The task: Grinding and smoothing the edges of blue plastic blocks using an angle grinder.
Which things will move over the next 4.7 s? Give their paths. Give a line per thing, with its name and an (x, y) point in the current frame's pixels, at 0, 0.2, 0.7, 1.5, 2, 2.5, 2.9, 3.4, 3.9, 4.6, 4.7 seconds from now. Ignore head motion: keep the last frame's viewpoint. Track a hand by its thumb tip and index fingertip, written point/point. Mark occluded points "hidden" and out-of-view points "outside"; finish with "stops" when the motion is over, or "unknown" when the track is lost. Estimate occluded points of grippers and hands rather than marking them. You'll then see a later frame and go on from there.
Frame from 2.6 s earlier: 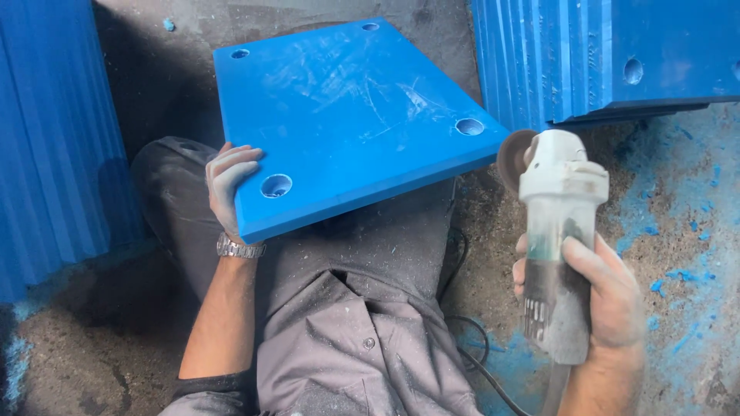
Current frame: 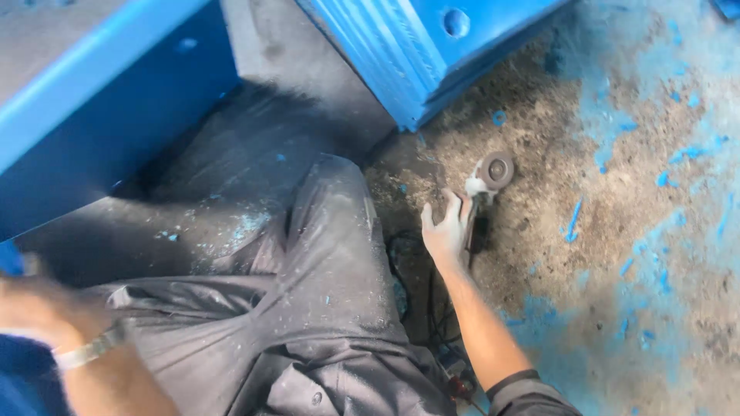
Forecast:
blue plastic block with corner holes: (98, 110) (134, 194) (111, 227) outside outside outside outside outside stops
blue plastic block with corner holes: (486, 16) (486, 16) (486, 16) (486, 16) (486, 16) (486, 16) (486, 16) (486, 16) (486, 16) outside outside
white and grey angle grinder: (476, 202) (472, 220) stops
left hand: outside outside (71, 325)/(59, 313) outside outside outside outside outside unknown
right hand: (429, 205)/(450, 188) (373, 178)/(361, 177) (276, 189)/(271, 191) outside outside outside outside (42, 374)/(66, 360) (304, 188)/(323, 170) (418, 114)/(430, 70) (417, 136)/(424, 96)

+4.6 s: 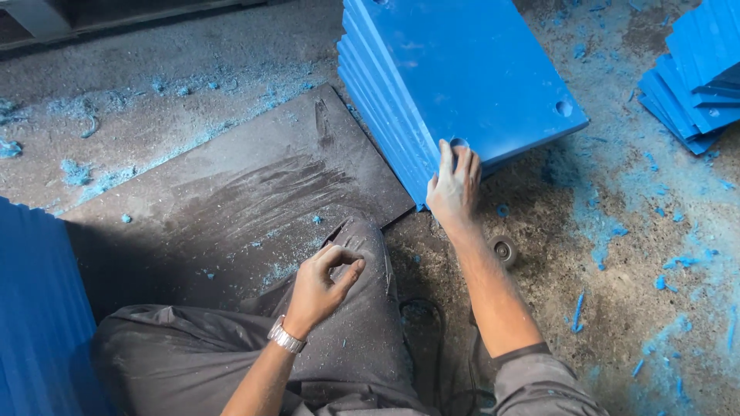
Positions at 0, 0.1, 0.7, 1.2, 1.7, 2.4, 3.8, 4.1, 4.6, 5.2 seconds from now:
blue plastic block with corner holes: (472, 64) (467, 72) (416, 240) (168, 396) (92, 310) (129, 257) (260, 204) (285, 220) (212, 272) (188, 271)
white and grey angle grinder: (499, 263) (499, 263) (499, 263) (499, 263) (499, 263) (499, 263) (501, 312) (497, 308) (488, 312) (416, 250)
left hand: (360, 264)/(354, 259) (362, 262)/(355, 258) (251, 110)/(294, 95) (128, 201)/(123, 186) (55, 290)/(20, 300) (60, 292)/(19, 305) (224, 219)/(208, 215) (271, 222)/(245, 204) (284, 242)/(256, 222) (278, 248)/(257, 228)
right hand: (438, 174)/(449, 140) (437, 191)/(444, 159) (436, 385)/(470, 357) (565, 352)/(561, 340) (382, 172)/(367, 190) (364, 145)/(347, 170) (470, 329)/(508, 335) (472, 317)/(505, 320) (482, 342)/(482, 313) (411, 280)/(422, 246)

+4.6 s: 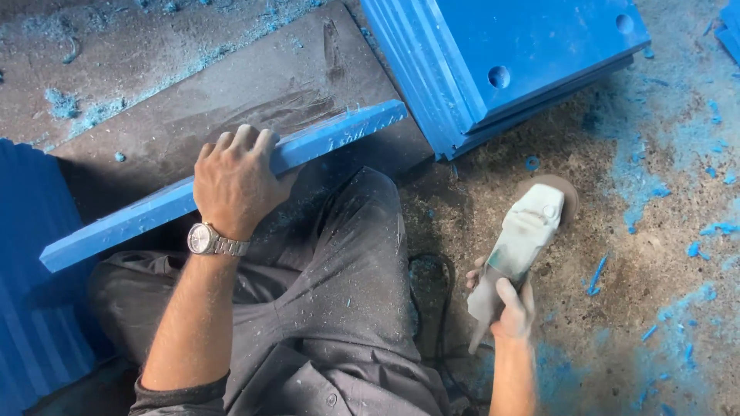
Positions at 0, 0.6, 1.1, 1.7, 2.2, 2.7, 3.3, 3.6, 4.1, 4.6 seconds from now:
blue plastic block with corner holes: (231, 183) (223, 183) (223, 185) (220, 184) (217, 185) (214, 189) (220, 182) (205, 182) (217, 182) (228, 173)
white and grey angle grinder: (517, 248) (440, 174) (429, 165) (408, 170) (391, 175) (352, 189) (262, 226) (308, 203) (242, 233) (185, 256)
left hand: (301, 165)/(270, 141) (294, 173)/(271, 149) (295, 174)/(270, 147) (292, 175)/(270, 147) (291, 175)/(269, 148) (291, 176)/(265, 142) (213, 205)/(171, 190) (139, 230)/(83, 231) (151, 225)/(79, 229) (173, 228)/(100, 234)
right hand: (501, 280)/(501, 253) (440, 211)/(452, 177) (432, 204)/(446, 171) (416, 211)/(433, 175) (406, 216)/(425, 177) (383, 223)/(403, 181) (334, 243)/(348, 197) (353, 223)/(373, 189) (315, 244)/(333, 200) (290, 264)/(302, 219)

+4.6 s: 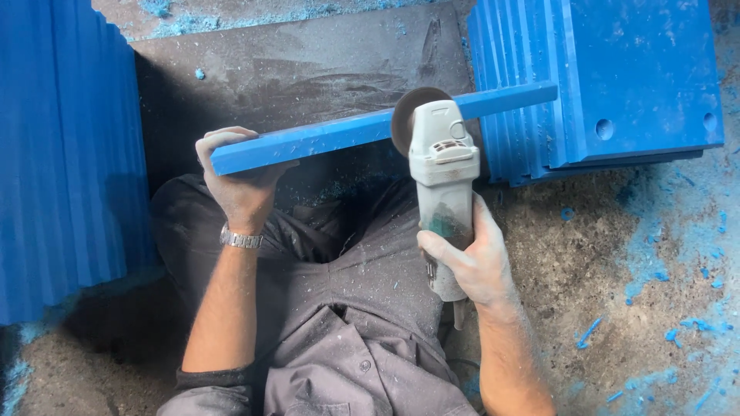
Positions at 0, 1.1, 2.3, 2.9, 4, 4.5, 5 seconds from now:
blue plastic block with corner holes: (382, 125) (390, 131) (375, 134) (376, 138) (382, 155) (387, 146) (372, 151)
white and grey angle grinder: (444, 196) (380, 218) (377, 215) (392, 228) (590, 215) (452, 273) (330, 297)
left hand: (302, 158)/(239, 137) (291, 164)/(245, 147) (288, 169)/(246, 152) (294, 175)/(253, 157) (279, 182)/(256, 174) (292, 198)/(262, 173) (302, 211)/(268, 186)
right hand: (429, 233)/(448, 194) (365, 262)/(394, 198) (356, 260)/(382, 203) (375, 271)/(390, 224) (588, 230)/(577, 211) (459, 307)/(443, 262) (329, 337)/(334, 264)

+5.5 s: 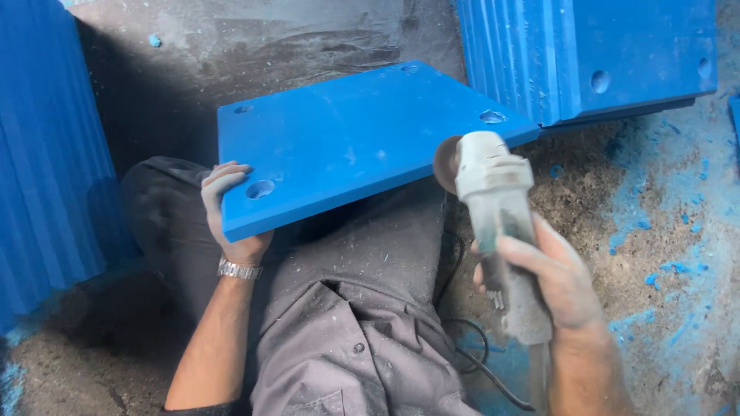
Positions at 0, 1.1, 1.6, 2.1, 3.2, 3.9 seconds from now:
blue plastic block with corner holes: (361, 136) outside (346, 3) (419, 28) (398, 59) (403, 59)
white and grey angle grinder: (501, 225) (555, 250) (542, 258) (566, 260) (601, 149) (584, 149)
left hand: (273, 202)/(240, 177) outside outside (451, 51)/outside (320, 101)/(245, 55) (324, 101)/(250, 56)
right hand: (505, 243)/(490, 219) (561, 268)/(538, 248) (545, 276)/(524, 250) (568, 287)/(544, 243) (577, 170)/(591, 132) (552, 168)/(568, 136)

